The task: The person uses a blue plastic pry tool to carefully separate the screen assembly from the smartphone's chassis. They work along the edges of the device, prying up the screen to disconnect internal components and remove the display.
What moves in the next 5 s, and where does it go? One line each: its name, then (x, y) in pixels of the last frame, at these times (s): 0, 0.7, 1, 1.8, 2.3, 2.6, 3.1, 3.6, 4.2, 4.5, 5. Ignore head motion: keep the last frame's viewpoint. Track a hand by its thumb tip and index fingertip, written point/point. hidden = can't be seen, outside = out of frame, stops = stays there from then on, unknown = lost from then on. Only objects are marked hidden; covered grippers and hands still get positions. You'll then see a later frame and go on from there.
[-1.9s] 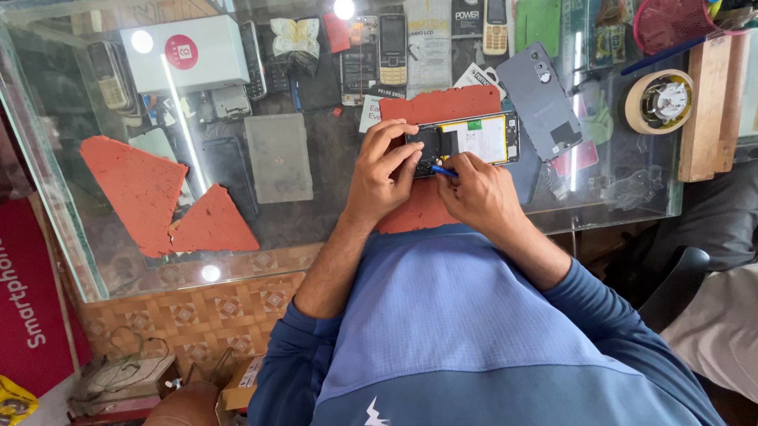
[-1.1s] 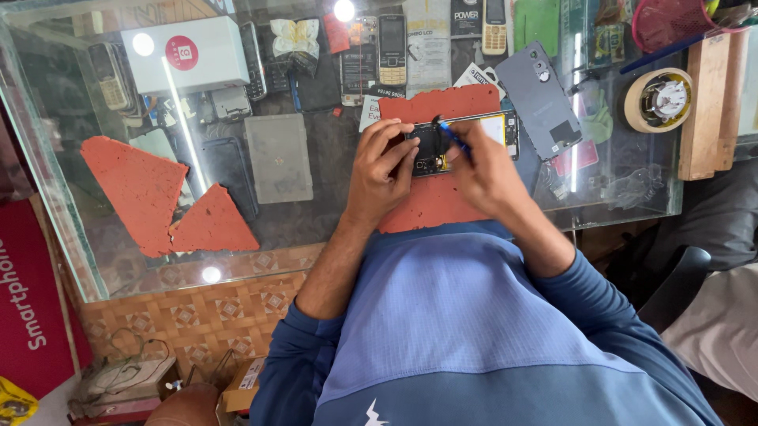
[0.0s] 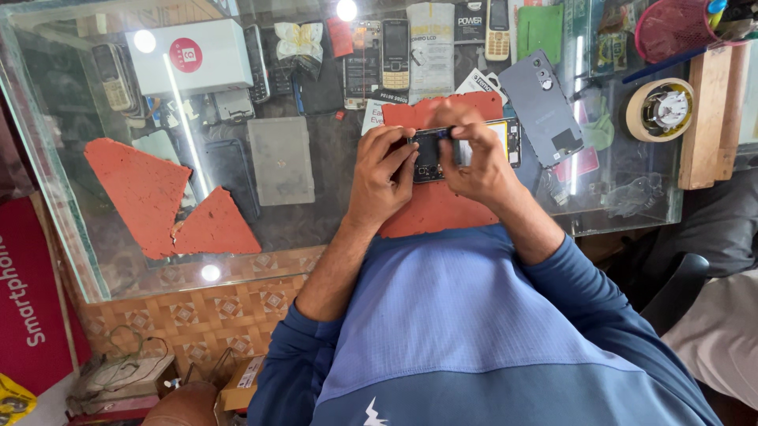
blue precision screwdriver: (447, 133) (443, 127) (454, 116) (471, 111) (477, 114) (463, 131) (430, 132) (427, 121) (421, 127) (429, 122) (442, 114)
right hand: (446, 138)/(460, 131) (440, 130)/(458, 113) (441, 120)/(467, 94) (462, 119)/(495, 95) (463, 126)/(509, 90) (451, 143)/(484, 121) (424, 134)/(443, 122) (416, 123)/(434, 101) (422, 130)/(421, 113) (431, 136)/(429, 126) (439, 124)/(462, 92)

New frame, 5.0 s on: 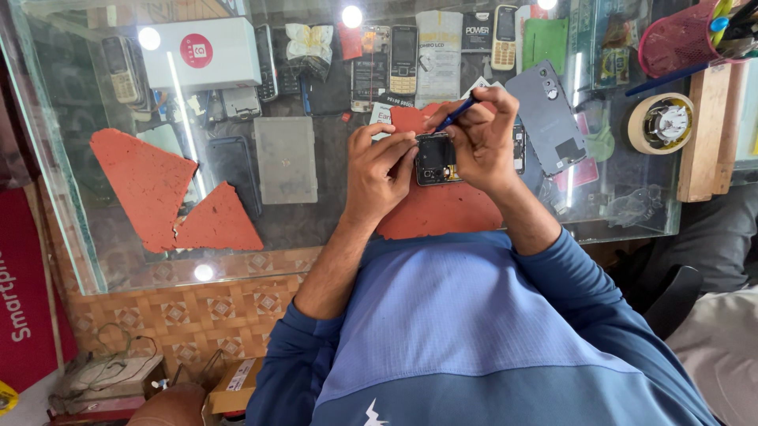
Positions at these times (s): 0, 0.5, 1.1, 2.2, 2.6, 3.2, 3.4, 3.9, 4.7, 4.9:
blue precision screwdriver: (454, 116) (530, 107) (584, 71) (449, 132) (447, 128) (435, 127) (431, 127) (452, 122) (505, 131) (506, 131)
grey phone back cover: (545, 117) (545, 117) (541, 93) (531, 93) stops
left hand: (414, 150)/(414, 140) (456, 140)/(456, 129) (529, 94)/(530, 91) (428, 190)/(404, 125) (426, 190)/(395, 118) (426, 192)/(396, 121) (425, 190)/(393, 120) (419, 174)/(405, 135) (412, 136)/(406, 134) (411, 136)/(407, 132)
right hand: (449, 126)/(475, 95) (504, 120)/(569, 88) (579, 88)/(617, 42) (439, 142)/(470, 125) (436, 137)/(464, 122) (428, 147)/(437, 133) (421, 138)/(435, 118) (445, 133)/(470, 107) (493, 139)/(538, 109) (494, 141)/(538, 111)

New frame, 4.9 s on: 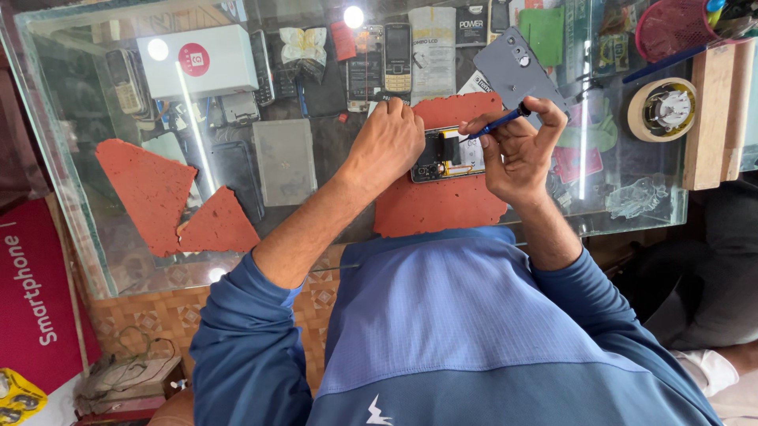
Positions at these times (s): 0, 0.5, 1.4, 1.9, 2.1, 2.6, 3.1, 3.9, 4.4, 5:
blue precision screwdriver: (495, 123) (495, 124) (498, 126) (474, 133) (495, 128) (605, 104) (461, 131) (427, 147) (433, 158) (430, 158)
left hand: (403, 132)/(399, 129) (405, 129)/(399, 131) (406, 134)/(403, 133) (401, 138)/(401, 129) (409, 120)/(409, 114) (511, 81)/(525, 63) (395, 149)/(402, 115) (422, 187)/(399, 128) (419, 181)/(393, 122) (419, 183)/(390, 122)
right hand: (484, 133)/(524, 101) (483, 135)/(520, 103) (489, 137)/(527, 105) (466, 145)/(497, 111) (483, 138)/(527, 105) (581, 106)/(659, 93) (448, 144)/(485, 118) (413, 153)/(425, 134) (419, 159)/(414, 145) (421, 157)/(414, 138)

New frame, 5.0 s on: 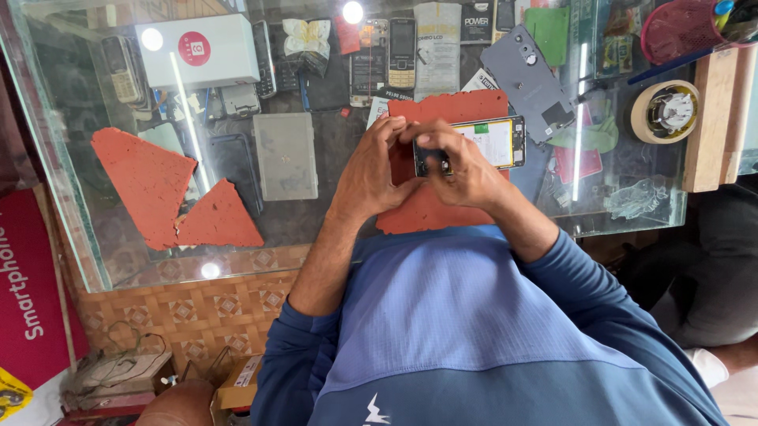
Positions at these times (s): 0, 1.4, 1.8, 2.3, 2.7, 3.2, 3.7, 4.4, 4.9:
blue precision screwdriver: (439, 155) (643, 88) (558, 119) (461, 160) (453, 156) hidden hidden (446, 156) (462, 149)
left hand: (426, 180)/(399, 117) (517, 84)/(521, 86) (479, 143)/(467, 85) (434, 185)/(413, 118) (434, 186)/(412, 119) (433, 186)/(411, 119) (432, 189)/(412, 127) (434, 186)/(411, 120) (432, 178)/(423, 158)
right hand: (429, 154)/(424, 134) (616, 94)/(718, 80) (539, 127)/(607, 103) (452, 170)/(479, 153) (446, 162)/(471, 151) (436, 179)/(440, 170) (434, 171)/(442, 156) (440, 169)/(451, 155) (461, 154)/(487, 130)

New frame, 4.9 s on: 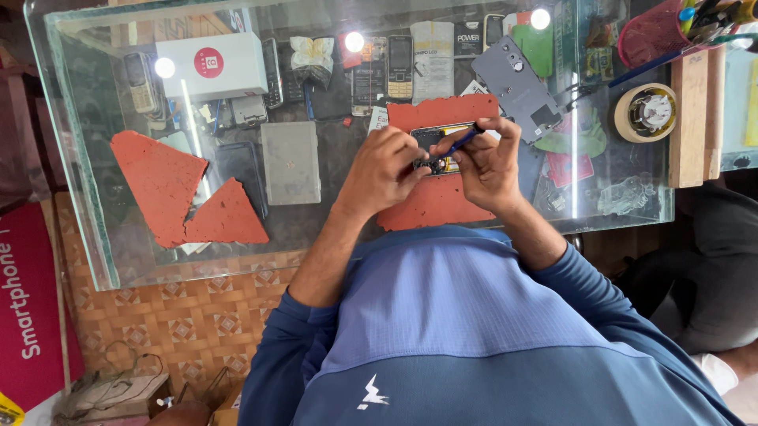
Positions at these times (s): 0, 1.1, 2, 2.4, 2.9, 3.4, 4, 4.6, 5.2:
blue precision screwdriver: (457, 144) (519, 130) (511, 133) (509, 133) (507, 134) (484, 141) (469, 156) (454, 165) (532, 141)
opened smartphone with exposed battery: (461, 148) (466, 143) (466, 143) (466, 143) (466, 143) (466, 143) (465, 145) (464, 145) (438, 144)
left hand: (430, 173)/(421, 155) (424, 157)/(420, 153) (422, 163)/(419, 160) (423, 160)/(419, 158) (419, 154)/(418, 153) (428, 160)/(424, 154) (431, 189)/(414, 124) (437, 185)/(417, 122) (414, 185)/(397, 123)
right hand: (456, 150)/(479, 124) (506, 137)/(552, 106) (501, 141)/(543, 108) (501, 141)/(541, 107) (499, 143)/(536, 112) (474, 154)/(512, 125) (459, 166)/(488, 147) (449, 177)/(467, 163) (516, 148)/(563, 132)

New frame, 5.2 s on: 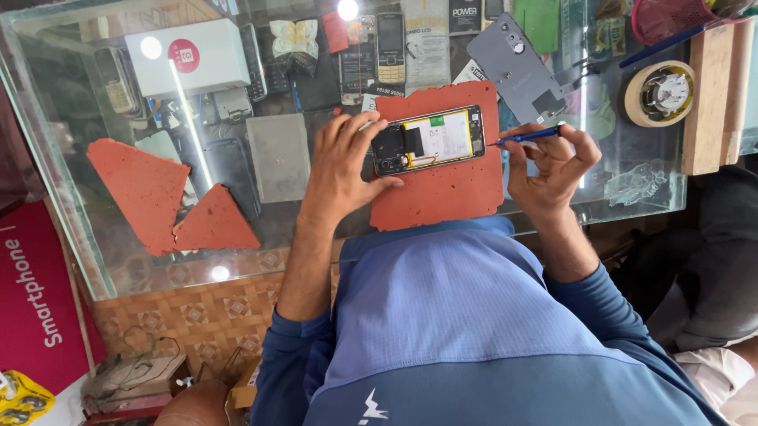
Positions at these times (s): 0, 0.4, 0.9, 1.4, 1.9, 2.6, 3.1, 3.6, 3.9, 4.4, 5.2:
blue precision screwdriver: (528, 136) (508, 145) (487, 155) (492, 149) (497, 143) (533, 135) (541, 135) (535, 135) (517, 144) (501, 149) (496, 152)
left hand: (404, 187)/(382, 123) (434, 174)/(437, 142) (434, 173)/(422, 129) (434, 177)/(412, 122) (435, 175)/(414, 124) (468, 162)/(468, 156) (469, 151)/(465, 146) (471, 149)/(467, 144) (435, 133)/(429, 128) (401, 138)/(394, 129) (383, 130)/(375, 123)
right hand: (511, 143)/(560, 128) (495, 153)/(535, 138) (483, 158)/(510, 150) (485, 153)/(513, 137) (484, 153)/(516, 133) (515, 144)/(564, 120) (525, 142)/(576, 119) (517, 144)/(571, 120) (501, 153)/(542, 135) (484, 152)/(519, 139) (491, 160)/(516, 145)

